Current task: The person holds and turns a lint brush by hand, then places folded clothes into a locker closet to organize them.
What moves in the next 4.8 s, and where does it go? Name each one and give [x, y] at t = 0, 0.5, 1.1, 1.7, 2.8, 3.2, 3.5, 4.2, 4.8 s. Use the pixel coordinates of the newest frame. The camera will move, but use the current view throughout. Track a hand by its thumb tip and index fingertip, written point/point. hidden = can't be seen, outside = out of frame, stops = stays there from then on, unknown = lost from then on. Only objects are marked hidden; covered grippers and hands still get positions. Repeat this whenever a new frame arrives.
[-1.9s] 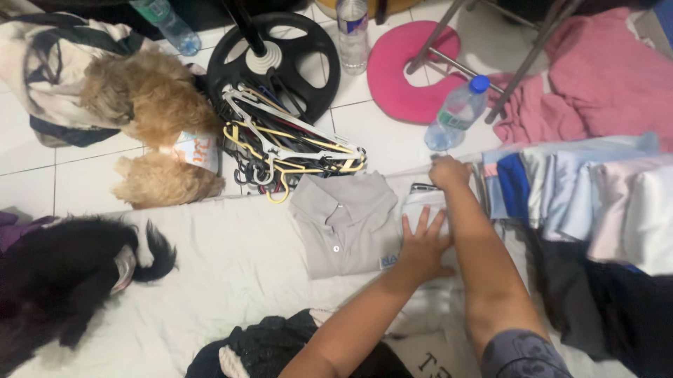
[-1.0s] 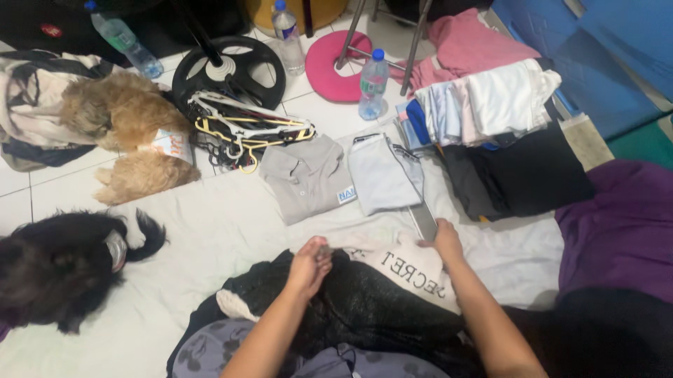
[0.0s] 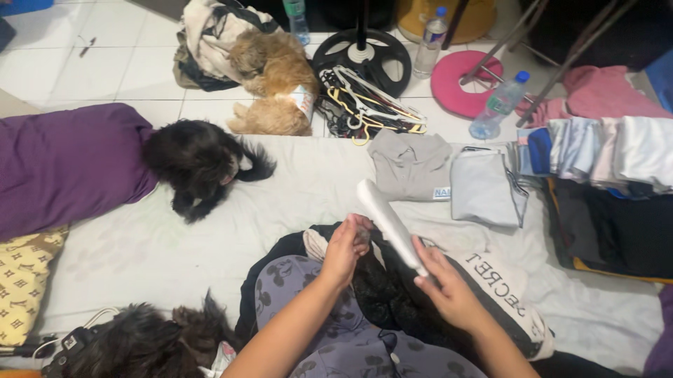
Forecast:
white and grey lint brush: [400, 237] [387, 236] [381, 242] [385, 248] [383, 254] [383, 257] [384, 255] [380, 250] [384, 246]
left hand: [353, 217]/[365, 230] [339, 224]/[357, 223] [348, 202]/[339, 208] [325, 202]/[332, 215] [312, 186]/[320, 198] [331, 198]/[325, 206] [324, 196]/[324, 213] [344, 204]/[341, 219] [334, 202]/[347, 220]
right hand: [417, 279]/[416, 242] [401, 274]/[407, 238] [392, 278]/[386, 245] [396, 276]/[385, 255] [395, 278]/[383, 256] [397, 284]/[384, 256] [397, 278]/[383, 256] [391, 276]/[379, 256] [401, 267]/[383, 260]

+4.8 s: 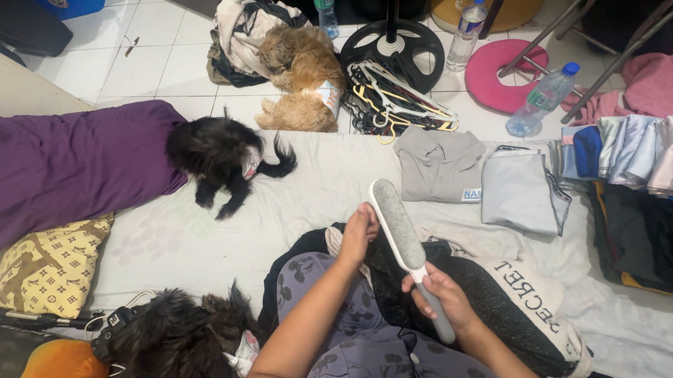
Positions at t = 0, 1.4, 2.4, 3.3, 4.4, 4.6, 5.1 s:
white and grey lint brush: [408, 252] [406, 254] [421, 252] [413, 242] [417, 241] [413, 240] [424, 249]
left hand: [359, 204]/[372, 223] [385, 207]/[380, 222] [381, 204]/[384, 222] [368, 194]/[374, 212] [356, 187]/[363, 207] [358, 187]/[363, 209] [365, 200]/[378, 218]
right hand: [425, 275]/[407, 267] [421, 268]/[388, 268] [445, 275]/[425, 292] [437, 274]/[423, 284] [431, 270]/[443, 260] [431, 274]/[422, 279] [447, 267]/[430, 291]

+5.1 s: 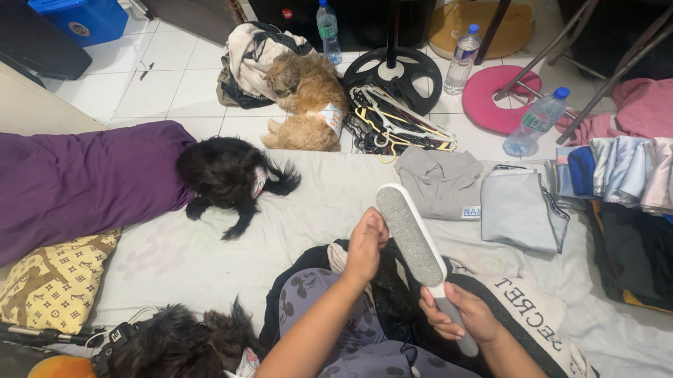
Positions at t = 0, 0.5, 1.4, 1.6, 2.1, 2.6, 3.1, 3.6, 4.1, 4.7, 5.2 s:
white and grey lint brush: [425, 262] [432, 254] [408, 252] [409, 256] [430, 236] [426, 207] [411, 216] [425, 236] [405, 248] [404, 247] [416, 253]
left hand: [368, 213]/[380, 231] [388, 227]/[388, 247] [381, 223]/[385, 239] [367, 216]/[371, 238] [377, 220]/[379, 241] [396, 234]/[410, 243] [400, 235]/[414, 234] [371, 222]/[372, 233] [390, 218]/[383, 216] [372, 214]/[371, 222] [373, 214]/[377, 230]
right hand: [448, 281]/[432, 305] [454, 272]/[435, 297] [417, 286]/[408, 274] [423, 284]/[402, 277] [426, 276]/[418, 271] [406, 242]/[406, 238] [404, 241]/[427, 232] [445, 257]/[414, 258] [414, 277]/[419, 268] [407, 280]/[417, 274] [426, 278]/[412, 281]

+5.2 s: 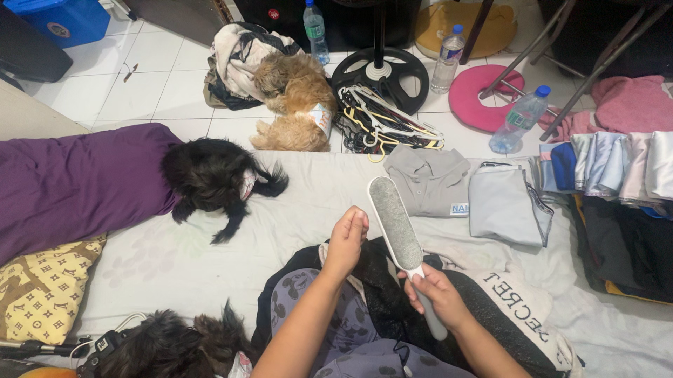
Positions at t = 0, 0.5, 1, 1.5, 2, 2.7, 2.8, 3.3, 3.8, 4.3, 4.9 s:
white and grey lint brush: [405, 250] [406, 253] [408, 255] [416, 252] [411, 246] [408, 244] [411, 242] [411, 247] [417, 244] [412, 254] [407, 266]
left hand: [361, 212]/[366, 228] [364, 220]/[365, 233] [387, 227]/[387, 239] [388, 232]/[384, 247] [401, 232]/[396, 245] [384, 224]/[386, 240] [381, 223]/[384, 238] [378, 217]/[385, 221] [381, 225]/[382, 243] [385, 225]/[392, 241] [354, 201]/[361, 219]
right hand: [415, 274]/[402, 277] [423, 270]/[404, 282] [425, 266]/[411, 286] [434, 267]/[424, 288] [423, 265]/[406, 277] [422, 264]/[402, 273] [427, 261]/[403, 270] [430, 262]/[402, 276] [437, 257]/[413, 276] [431, 264]/[416, 288] [430, 280]/[412, 300]

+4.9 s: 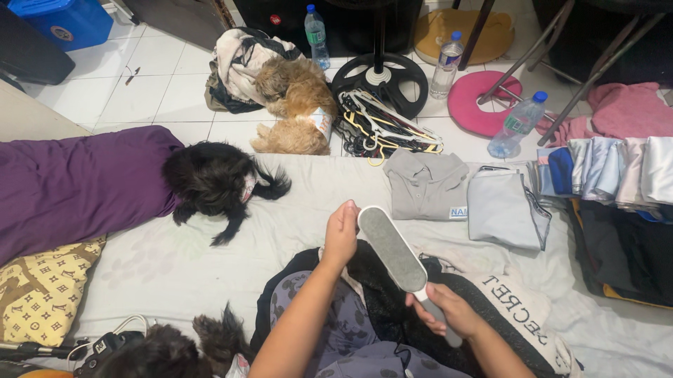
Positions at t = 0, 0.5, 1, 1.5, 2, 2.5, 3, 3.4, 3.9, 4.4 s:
white and grey lint brush: [406, 270] [401, 257] [406, 252] [417, 251] [410, 257] [410, 259] [416, 244] [406, 236] [414, 247] [412, 259]
left hand: [352, 205]/[359, 223] [347, 207]/[360, 223] [379, 225]/[383, 240] [378, 225]/[385, 236] [381, 227]/[382, 241] [383, 229]/[386, 247] [396, 237]/[396, 252] [404, 237]/[401, 245] [399, 239]/[394, 249] [381, 223]/[386, 242]
right hand: [429, 284]/[411, 304] [421, 283]/[419, 253] [419, 271]/[407, 281] [437, 272]/[407, 276] [430, 274]/[404, 283] [431, 270]/[407, 288] [429, 267]/[405, 269] [413, 271]/[405, 266] [435, 266]/[406, 276] [431, 274]/[417, 297]

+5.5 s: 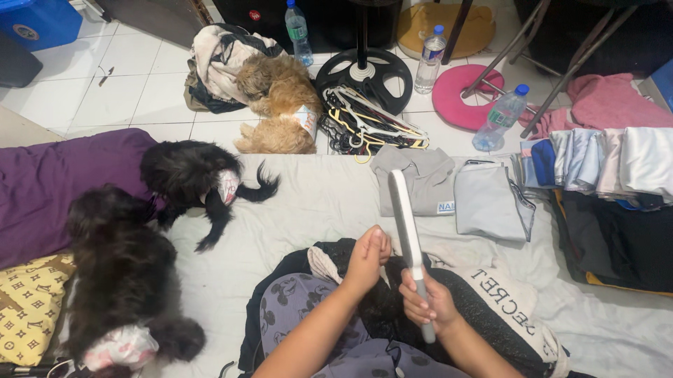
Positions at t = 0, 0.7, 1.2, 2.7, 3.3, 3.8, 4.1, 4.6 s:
white and grey lint brush: [411, 247] [412, 251] [409, 254] [478, 161] [536, 219] [544, 234] stops
left hand: [378, 231]/[380, 251] [394, 231]/[390, 243] [377, 221]/[377, 237] [409, 176]/[410, 184] [439, 211]/[440, 221] [433, 225]/[457, 235] [439, 242]/[451, 237] [432, 237]/[447, 231]
right hand: [422, 265]/[415, 288] [414, 278]/[416, 289] [435, 265]/[412, 293] [487, 202]/[494, 179] [519, 251]/[539, 230] [448, 256]/[449, 236] [454, 248]/[451, 240] [452, 250]/[447, 237]

